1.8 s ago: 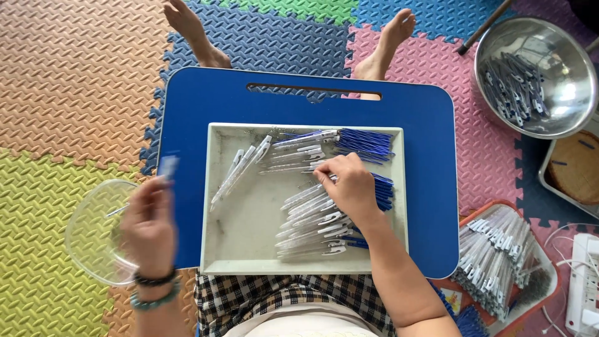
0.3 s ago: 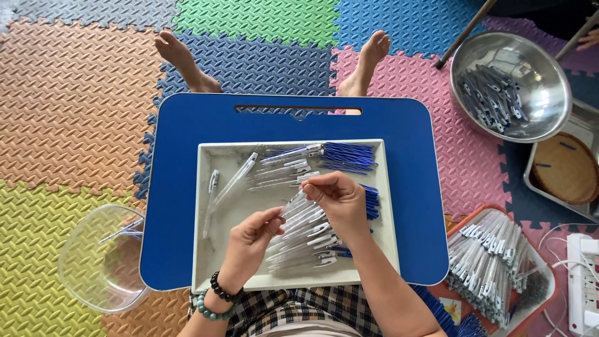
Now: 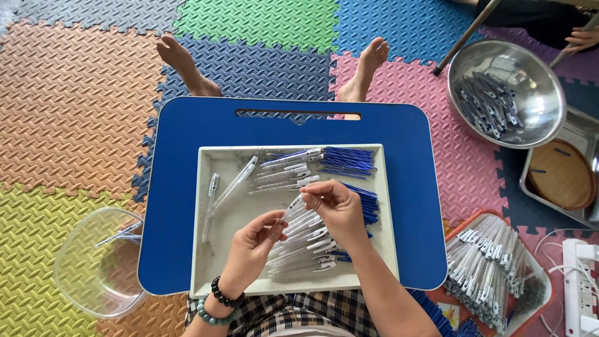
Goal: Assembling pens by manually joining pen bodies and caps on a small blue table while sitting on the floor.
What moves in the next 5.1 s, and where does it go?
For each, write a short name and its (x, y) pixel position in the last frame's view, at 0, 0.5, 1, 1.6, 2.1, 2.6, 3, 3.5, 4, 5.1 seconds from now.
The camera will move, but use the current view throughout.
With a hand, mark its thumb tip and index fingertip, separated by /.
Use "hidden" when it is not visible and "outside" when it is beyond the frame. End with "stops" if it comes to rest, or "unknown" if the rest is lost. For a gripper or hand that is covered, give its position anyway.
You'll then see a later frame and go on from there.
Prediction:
clear pen barrel with white clip: (289, 212) (267, 212) (274, 204) (281, 212) (267, 198) (266, 202) (275, 206) (278, 210) (273, 204) (296, 211)
thin blue ink refill: hidden (342, 172) (333, 182) (323, 191) hidden hidden hidden hidden hidden hidden
blue pen plunger: hidden hidden hidden hidden hidden (339, 183) (344, 186) (342, 187) (355, 195) (323, 183)
thin blue ink refill: hidden hidden hidden hidden hidden hidden hidden (362, 187) (381, 205) hidden
left hand: (281, 232)/(283, 213) (268, 227)/(269, 205) (272, 222)/(275, 201) (275, 226)/(281, 208) (265, 211)/(269, 196) (267, 212)/(269, 199) (275, 221)/(277, 207) (277, 223)/(280, 209) (273, 218)/(274, 205) (289, 226)/(294, 211)
right hand: (304, 200)/(306, 192) (362, 181)/(362, 177) (354, 187)/(350, 181) (349, 185)/(344, 179) (350, 168)/(345, 165) (352, 190)/(350, 185) (349, 195)/(350, 188) (345, 194)/(347, 182) (374, 214)/(375, 199) (325, 182)/(328, 179)

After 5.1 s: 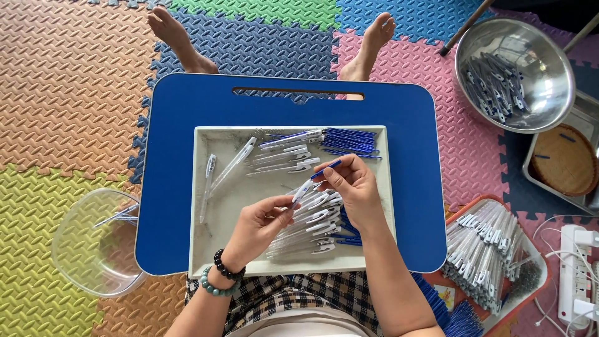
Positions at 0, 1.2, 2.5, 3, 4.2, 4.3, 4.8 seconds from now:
clear pen barrel with white clip: (297, 198) (296, 195) (299, 202) (301, 206) hidden hidden (121, 248)
clear pen barrel with white clip: (207, 186) (207, 186) (207, 186) (207, 186) (207, 186) (208, 177) (291, 204)
blue pen plunger: (326, 169) (312, 178) hidden hidden hidden hidden hidden
left hand: (290, 212)/(295, 198) (289, 211)/(295, 199) (294, 218)/(299, 203) (294, 223)/(299, 209) (204, 188)/(202, 177) (216, 190)/(210, 172) (293, 218)/(293, 197)
right hand: (328, 169)/(331, 166) (317, 173)/(314, 173) (317, 179)/(325, 189) (323, 183)/(329, 186) (289, 183)/(292, 183) (291, 182)/(291, 182) (325, 179)/(329, 169)

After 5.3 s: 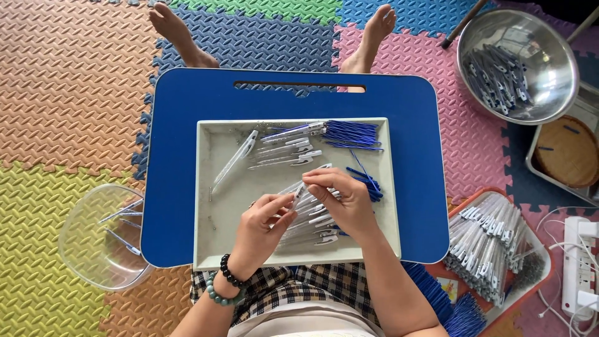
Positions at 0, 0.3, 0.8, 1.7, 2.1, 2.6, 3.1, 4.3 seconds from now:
thin blue ink refill: (358, 163) (356, 159) (324, 179) hidden hidden hidden hidden hidden
blue pen plunger: hidden hidden hidden hidden (354, 170) (336, 174) (321, 176) (326, 180)
left hand: (294, 213)/(296, 191) (291, 210)/(290, 190) (283, 202)/(287, 186) (289, 218)/(291, 199) (290, 219)/(292, 199) (296, 220)/(298, 201) (294, 215)/(296, 200) (298, 222)/(301, 201)
right hand: (306, 186)/(304, 181) (361, 167)/(368, 166) (329, 178)/(325, 178) (364, 179)/(365, 162) (353, 177)/(355, 166) (337, 175)/(345, 159) (329, 176)/(321, 171) (332, 176)/(334, 169)

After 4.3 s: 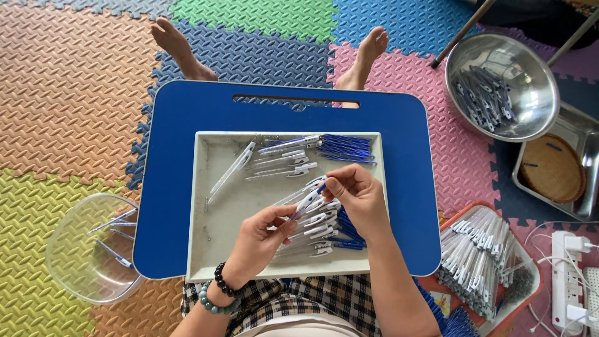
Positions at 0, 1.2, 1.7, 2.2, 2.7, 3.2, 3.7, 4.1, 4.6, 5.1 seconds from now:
clear pen barrel with white clip: (300, 210) (285, 196) (107, 235) (119, 248) stops
clear pen barrel with white clip: (234, 168) (234, 168) (234, 168) (236, 163) (265, 190) (289, 200) (285, 201) (278, 197) (283, 199) (254, 174)
thin blue ink refill: hidden hidden hidden hidden hidden hidden hidden (347, 162) (319, 180) (351, 172)
left hand: (295, 230)/(298, 208) (275, 209)/(281, 196) (105, 238)/(80, 226) (236, 177)/(233, 160) (265, 201)/(267, 186) (284, 214)/(287, 199) (283, 213)/(286, 197) (278, 209)/(280, 193) (282, 211)/(284, 195) (251, 186)/(253, 172)
right hand: (329, 185)/(330, 178) (324, 179)/(318, 172) (298, 179)/(297, 178) (220, 230)/(225, 232) (294, 175)/(294, 165) (299, 180)/(299, 172) (317, 177)/(315, 167) (361, 166)/(362, 164) (344, 178)/(336, 178) (367, 168)/(362, 174)

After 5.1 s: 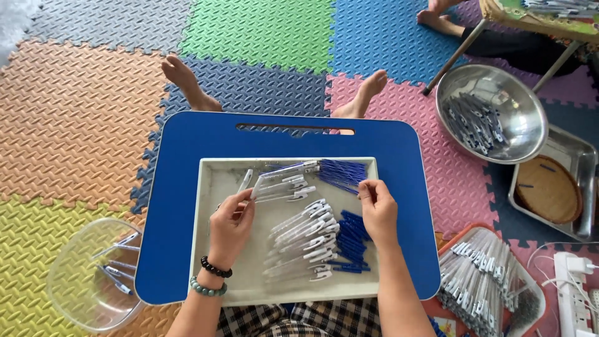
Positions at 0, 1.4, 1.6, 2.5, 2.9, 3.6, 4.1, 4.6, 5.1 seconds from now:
clear pen barrel with white clip: (254, 192) (228, 200) (225, 197) (232, 110) (234, 115) (279, 217) (311, 201) (248, 204) (266, 200)
thin blue ink refill: (348, 188) (446, 210) (446, 210) (378, 103) (378, 109) (314, 205) (328, 177) hidden hidden
left hand: (251, 203)/(253, 190) (228, 212)/(225, 198) (224, 211)/(221, 197) (232, 119)/(231, 110) (233, 125)/(233, 116) (275, 225)/(280, 212) (310, 211)/(312, 194) (254, 219)/(245, 199) (270, 217)/(263, 195)
right hand: (363, 183)/(359, 189) (440, 224)/(433, 226) (438, 224)/(433, 224) (379, 118)/(375, 122) (380, 126)/(377, 131) (344, 203)/(339, 204) (321, 164)/(326, 161) (354, 216)/(353, 210) (358, 222)/(359, 219)

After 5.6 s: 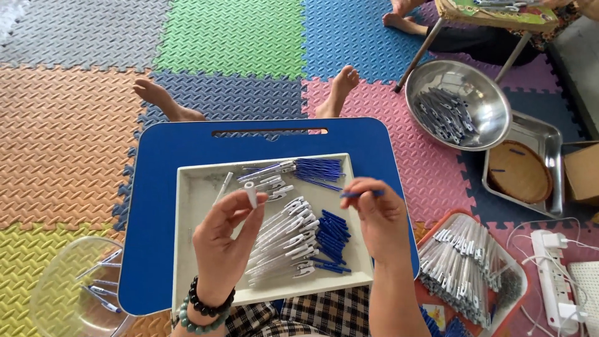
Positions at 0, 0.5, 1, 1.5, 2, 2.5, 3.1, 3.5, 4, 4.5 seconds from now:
clear pen barrel with white clip: (252, 197) (250, 227) (298, 212) (286, 212) (273, 224) (273, 229) (273, 238) (275, 236) (169, 231) hidden
blue pen plunger: (362, 194) (384, 211) (338, 180) (298, 180) (285, 196) (284, 206) hidden hidden hidden hidden
left hand: (264, 216)/(255, 194) (269, 241)/(252, 216) (300, 231)/(298, 207) (284, 234)/(286, 211) (271, 241)/(276, 219) (272, 242)/(276, 226) (271, 250)/(274, 235) (273, 251)/(276, 236) (171, 250)/(168, 232) (92, 288)/(75, 279)
right hand: (366, 198)/(356, 194) (379, 221)/(411, 183) (335, 185)/(354, 159) (293, 186)/(302, 166) (292, 189)/(292, 180) (289, 202)/(286, 202) (283, 209)/(284, 213) (284, 207)/(289, 221) (312, 179)/(309, 173) (278, 177)/(275, 173)

